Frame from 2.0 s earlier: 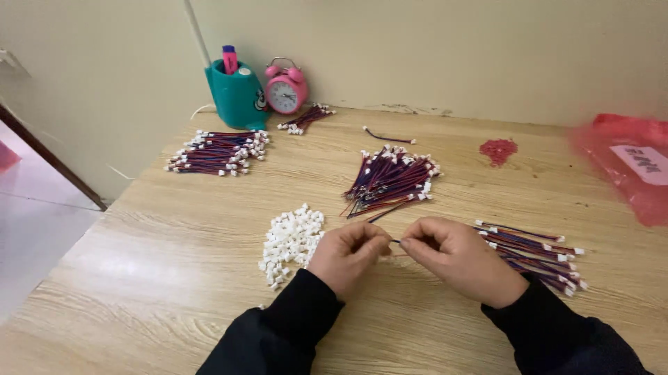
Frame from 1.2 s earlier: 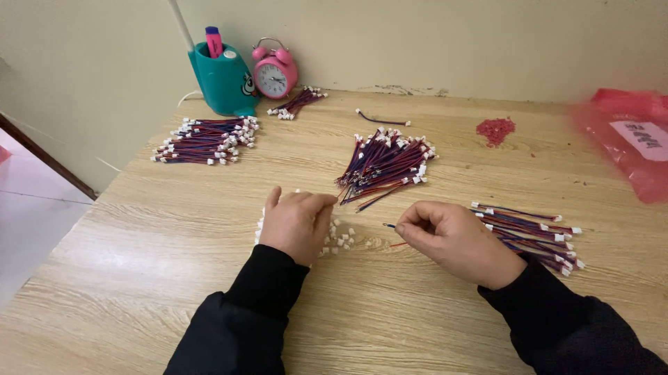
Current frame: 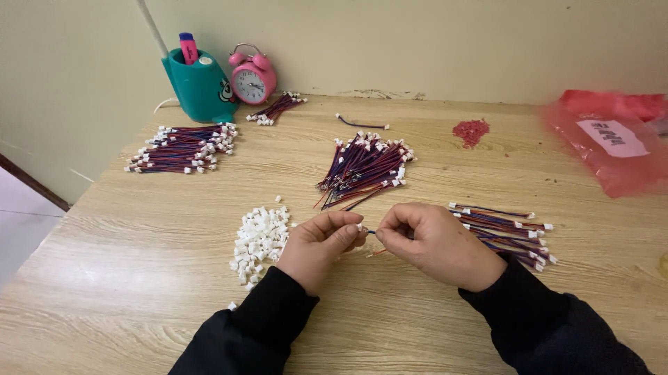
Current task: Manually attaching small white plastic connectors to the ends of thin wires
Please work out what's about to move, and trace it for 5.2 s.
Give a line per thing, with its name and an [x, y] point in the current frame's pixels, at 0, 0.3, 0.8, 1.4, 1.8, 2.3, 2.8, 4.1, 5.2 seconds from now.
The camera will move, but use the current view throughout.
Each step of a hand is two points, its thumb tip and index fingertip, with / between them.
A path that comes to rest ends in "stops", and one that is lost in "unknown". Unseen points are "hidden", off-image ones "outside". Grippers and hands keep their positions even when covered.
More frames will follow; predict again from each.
left hand: [356, 228]/[358, 218] [358, 230]/[361, 220] [359, 231]/[361, 220] [359, 234]/[363, 223] [359, 236]/[364, 224] [363, 237]/[366, 227] [366, 237]/[368, 227] [355, 232]/[359, 221] [359, 234]/[362, 223]

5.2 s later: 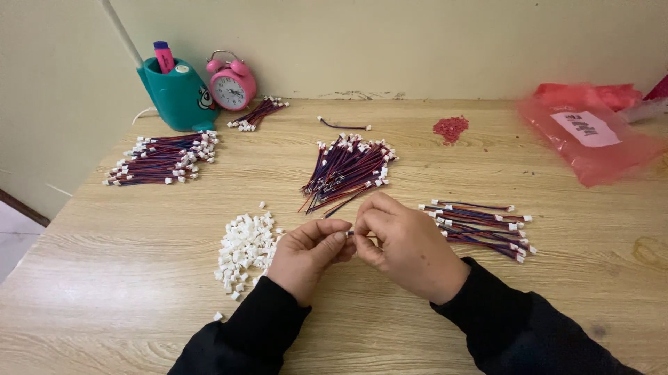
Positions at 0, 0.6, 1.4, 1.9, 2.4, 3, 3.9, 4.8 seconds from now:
red and blue wire lead: hidden hidden [353, 200] [339, 241] [365, 216] [357, 237] [356, 229] [357, 232]
left hand: [344, 236]/[347, 224] [340, 231]/[341, 213] [312, 221]/[302, 190] [356, 240]/[359, 235] [328, 226]/[332, 236] [346, 235]/[352, 241] [344, 226]/[347, 227] [347, 234]/[351, 233]
right hand: [354, 235]/[367, 241] [411, 205]/[413, 202] [384, 203]/[384, 196] [351, 249]/[347, 233] [403, 209]/[399, 204] [361, 240]/[368, 248] [366, 230]/[368, 237] [364, 233]/[369, 244]

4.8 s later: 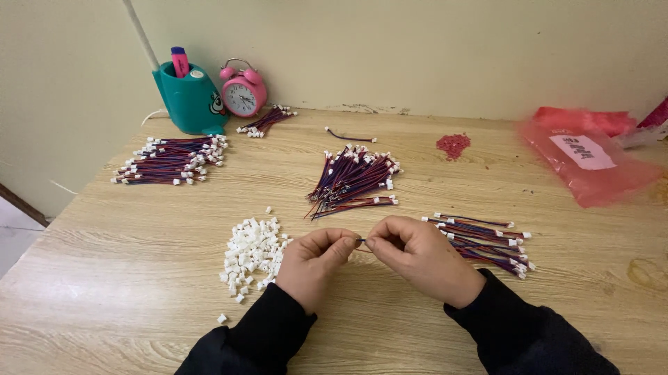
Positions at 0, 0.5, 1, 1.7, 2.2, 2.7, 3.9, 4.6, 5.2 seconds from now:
left hand: [353, 242]/[356, 241] [349, 235]/[351, 238] [349, 241]/[350, 249] [349, 236]/[353, 244] [350, 241]/[352, 245] [326, 275]/[330, 259] [344, 244]/[349, 236] stops
right hand: [370, 242]/[374, 253] [370, 244]/[374, 253] [367, 250]/[375, 259] [370, 244]/[376, 255] [370, 248]/[369, 253] [374, 251]/[374, 258] [371, 248]/[381, 258] [377, 253]/[383, 262] [376, 252]/[383, 262]

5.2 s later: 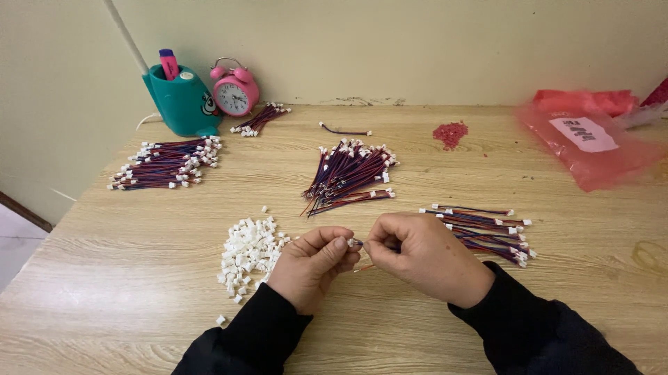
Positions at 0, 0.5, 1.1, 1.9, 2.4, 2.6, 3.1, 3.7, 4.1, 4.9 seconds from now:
left hand: [342, 244]/[347, 235] [347, 245]/[349, 237] [350, 244]/[354, 240] [354, 247]/[358, 242] [351, 244]/[355, 240] [354, 247]/[357, 242] [351, 240]/[356, 240] [358, 244]/[364, 248] [360, 243]/[365, 245] [358, 240]/[365, 242]

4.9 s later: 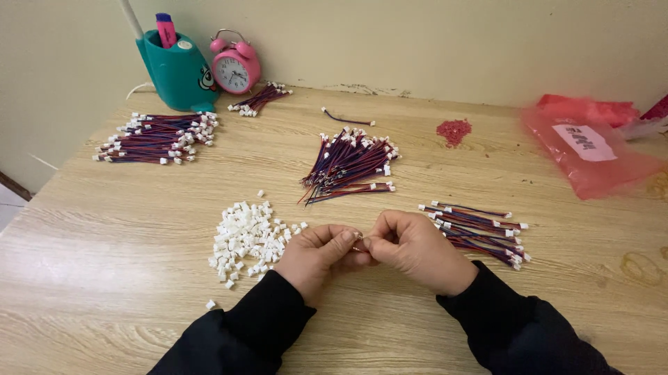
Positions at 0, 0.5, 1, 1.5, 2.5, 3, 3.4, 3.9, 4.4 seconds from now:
left hand: [357, 232]/[363, 235] [353, 231]/[359, 236] [350, 232]/[357, 235] [355, 241]/[361, 244] [345, 231]/[351, 233] [345, 223]/[349, 228] [347, 228]/[352, 232] [348, 227]/[352, 234] [351, 229]/[357, 237]

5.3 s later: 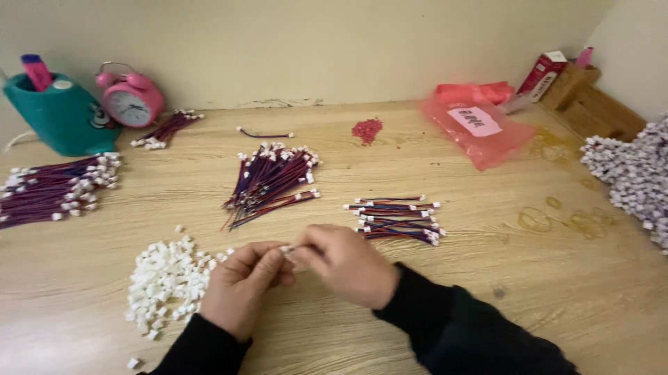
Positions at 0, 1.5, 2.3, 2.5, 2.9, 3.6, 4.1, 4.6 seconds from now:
red and blue wire lead: hidden [297, 256] [311, 238] [295, 252] [292, 240] [289, 243] [291, 246] [304, 264]
left hand: [278, 256]/[285, 251] [297, 259]/[300, 251] [273, 250]/[274, 261] [281, 258]/[284, 266] [274, 243]/[281, 239] [277, 246]/[281, 247] [280, 250]/[283, 250] [218, 244]/[219, 235]
right hand: [294, 251]/[300, 259] [304, 258]/[291, 249] [347, 222]/[344, 220] [299, 250]/[300, 237] [305, 238]/[305, 245] [301, 239]/[296, 242] [298, 246]/[298, 249] [304, 261]/[316, 263]

